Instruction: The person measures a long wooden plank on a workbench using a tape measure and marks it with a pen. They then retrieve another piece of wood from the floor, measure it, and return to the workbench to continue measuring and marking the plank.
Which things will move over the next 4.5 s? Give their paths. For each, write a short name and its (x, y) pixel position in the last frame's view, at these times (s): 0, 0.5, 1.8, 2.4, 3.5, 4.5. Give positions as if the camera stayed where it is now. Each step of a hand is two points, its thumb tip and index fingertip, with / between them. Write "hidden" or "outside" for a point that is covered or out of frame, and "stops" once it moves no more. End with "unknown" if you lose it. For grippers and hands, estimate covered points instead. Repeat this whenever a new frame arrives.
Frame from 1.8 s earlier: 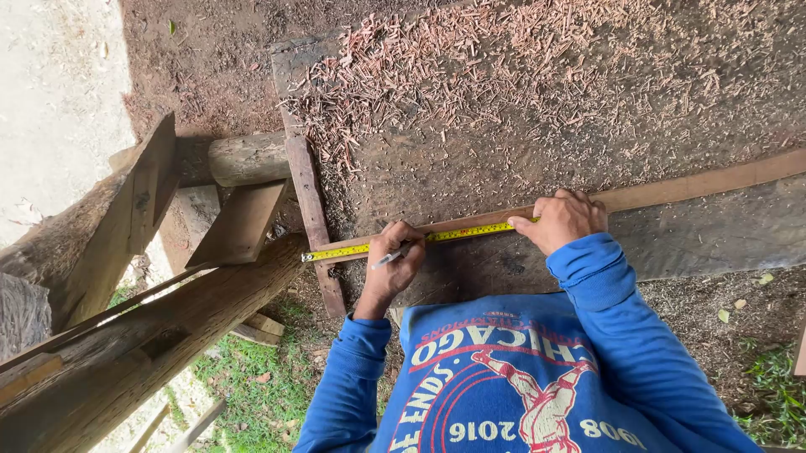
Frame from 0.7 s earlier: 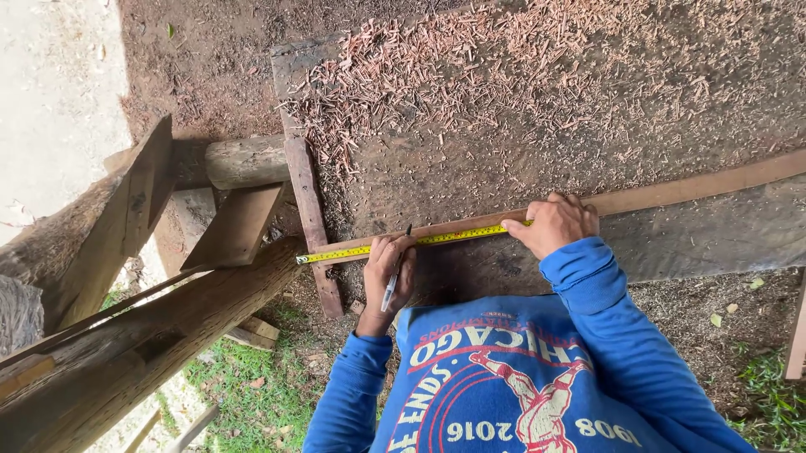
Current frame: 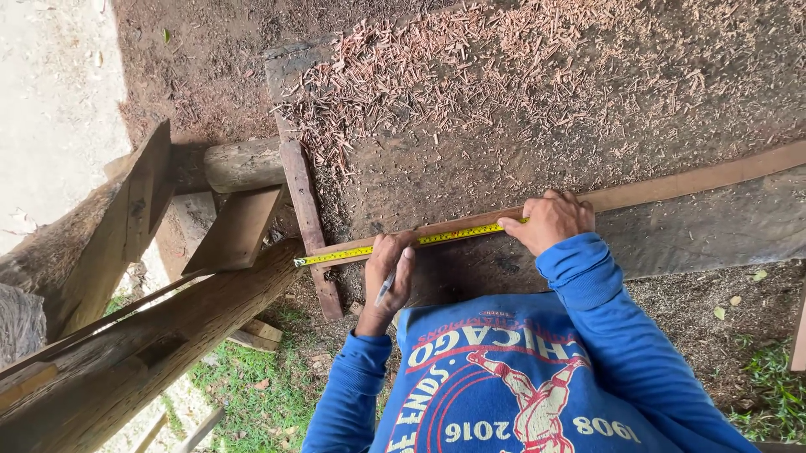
tape measure with yellow blade: (445, 237) (457, 235) (433, 238) (459, 234) (443, 240) (469, 235)
clear pen with black tip: (388, 281) (410, 258) (370, 276) (372, 268) (372, 268) (423, 254)
left hand: (410, 250)/(415, 237) (431, 248)/(434, 241) (376, 252)/(365, 239) (381, 252)/(376, 247) (385, 250)/(377, 248) (445, 246)/(445, 240)

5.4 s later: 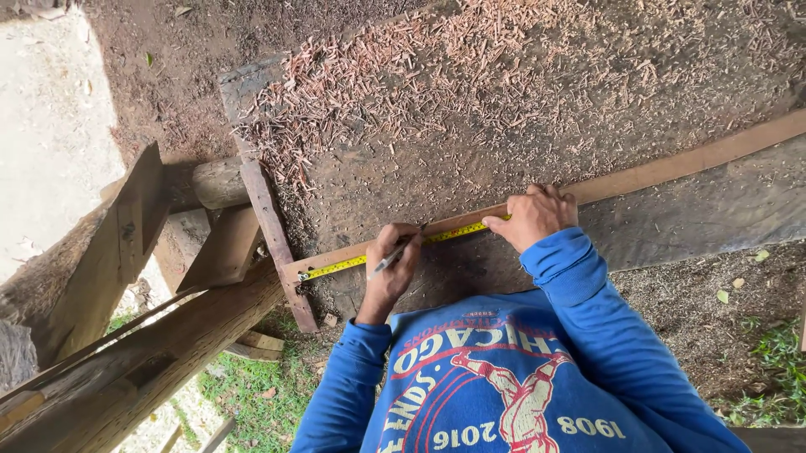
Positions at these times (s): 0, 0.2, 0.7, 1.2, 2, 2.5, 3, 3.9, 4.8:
tape measure with yellow blade: (447, 234) (443, 236) (431, 239) (431, 238) (428, 238) (430, 238) (429, 241) (435, 237) (460, 229)
clear pen with black tip: (395, 254) (400, 272) (391, 271) (387, 272) (384, 272) (381, 272) (381, 273) (389, 269) (414, 250)
left hand: (416, 238)/(414, 232) (414, 245)/(417, 231) (396, 262)/(398, 241) (395, 262)/(395, 244) (387, 262)/(385, 246) (382, 265)/(383, 247) (383, 267)/(382, 247) (390, 263)/(391, 245) (436, 238)/(434, 236)
right hand: (486, 224)/(513, 219) (486, 222)/(513, 216) (491, 222)/(516, 215) (493, 222)/(518, 214) (494, 222)/(520, 214) (494, 223)/(519, 214) (493, 225)/(519, 217) (501, 220)/(527, 211) (502, 218)/(527, 210)

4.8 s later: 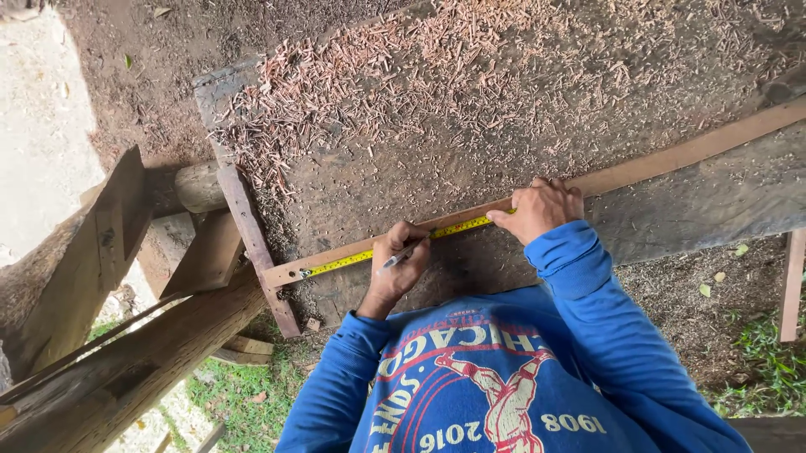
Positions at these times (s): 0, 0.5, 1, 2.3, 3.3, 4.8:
tape measure with yellow blade: (448, 230) (449, 230) (437, 235) (423, 233) (425, 231) (451, 224)
clear pen with black tip: (403, 253) (404, 255) (381, 272) (363, 275) (364, 274) (402, 248)
left hand: (425, 240)/(422, 238) (423, 246)/(426, 238) (399, 240)/(398, 229) (367, 263)/(364, 249) (365, 264)/(367, 249) (428, 234)/(425, 231)

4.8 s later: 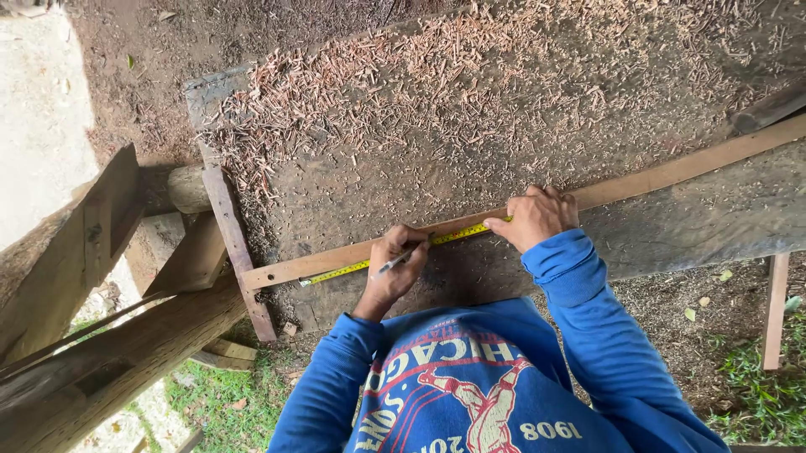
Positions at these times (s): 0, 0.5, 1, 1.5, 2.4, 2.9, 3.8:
tape measure with yellow blade: (448, 237) (447, 238) (448, 241) (424, 254) (519, 193) (521, 192) (530, 184)
clear pen with black tip: (399, 258) (402, 261) (405, 260) (332, 307) (278, 344) (255, 325) (259, 335)
left hand: (426, 245)/(422, 242) (427, 244)/(426, 237) (426, 249)/(428, 240) (338, 278)/(335, 270) (256, 319)/(248, 323) (236, 308)/(252, 316) (245, 314)/(263, 319)
right hand: (489, 225)/(513, 218) (488, 226)/(512, 215) (487, 227)/(509, 216) (487, 231)/(511, 224) (501, 190)/(513, 192) (503, 191)/(521, 184) (517, 187)/(531, 173)

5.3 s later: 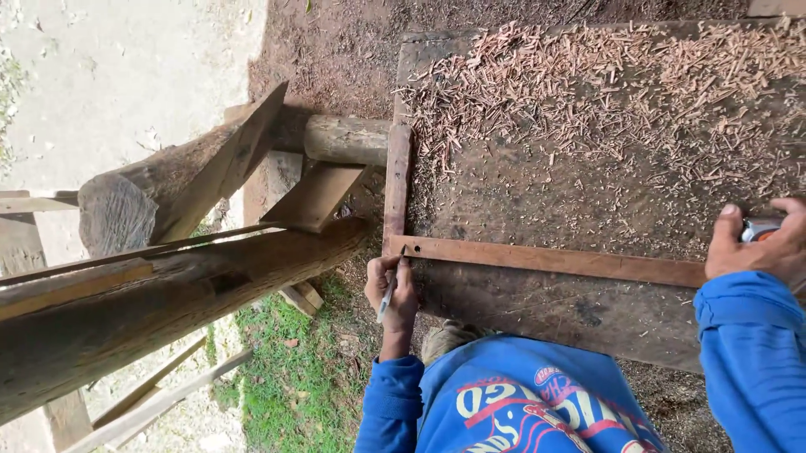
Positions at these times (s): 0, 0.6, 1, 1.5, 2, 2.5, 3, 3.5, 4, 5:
clear pen with black tip: (388, 292) (423, 289) (423, 288) (469, 288) (473, 292) (520, 298) (520, 301) (552, 320) (558, 329) (577, 305)
left hand: (402, 258)/(398, 260) (439, 260)/(436, 259) (439, 259)/(436, 260) (487, 262)/(484, 260) (490, 269)/(490, 263) (538, 283)/(544, 273) (538, 283)/(544, 276) (572, 306)/(581, 295) (578, 320)/(588, 308) (595, 294)/(605, 281)

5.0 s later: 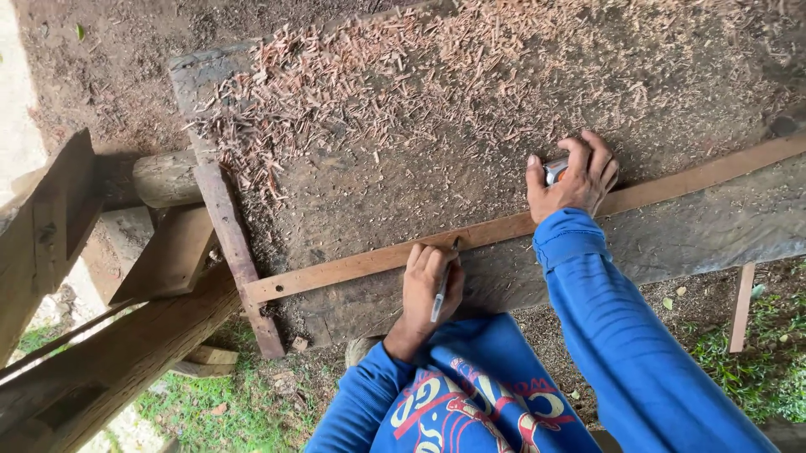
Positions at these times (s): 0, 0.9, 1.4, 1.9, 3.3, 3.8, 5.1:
tape measure with yellow blade: (555, 171) (553, 157) (559, 149) (569, 143) (558, 140) (559, 141) (556, 149)
clear pen with black tip: (442, 287) (246, 315) (248, 338) (246, 335) (264, 317) (267, 314) (293, 303)
left hand: (454, 269)/(453, 256) (230, 290)/(254, 288) (231, 304)/(238, 304) (274, 306)/(268, 300) (291, 295)/(286, 292) (288, 294)/(287, 287) (321, 284)/(318, 278)
right hand: (533, 161)/(560, 148) (540, 161)/(556, 149) (549, 156)/(561, 144) (552, 148)/(570, 132) (546, 149)/(561, 135) (547, 150)/(562, 138) (545, 155)/(559, 143)

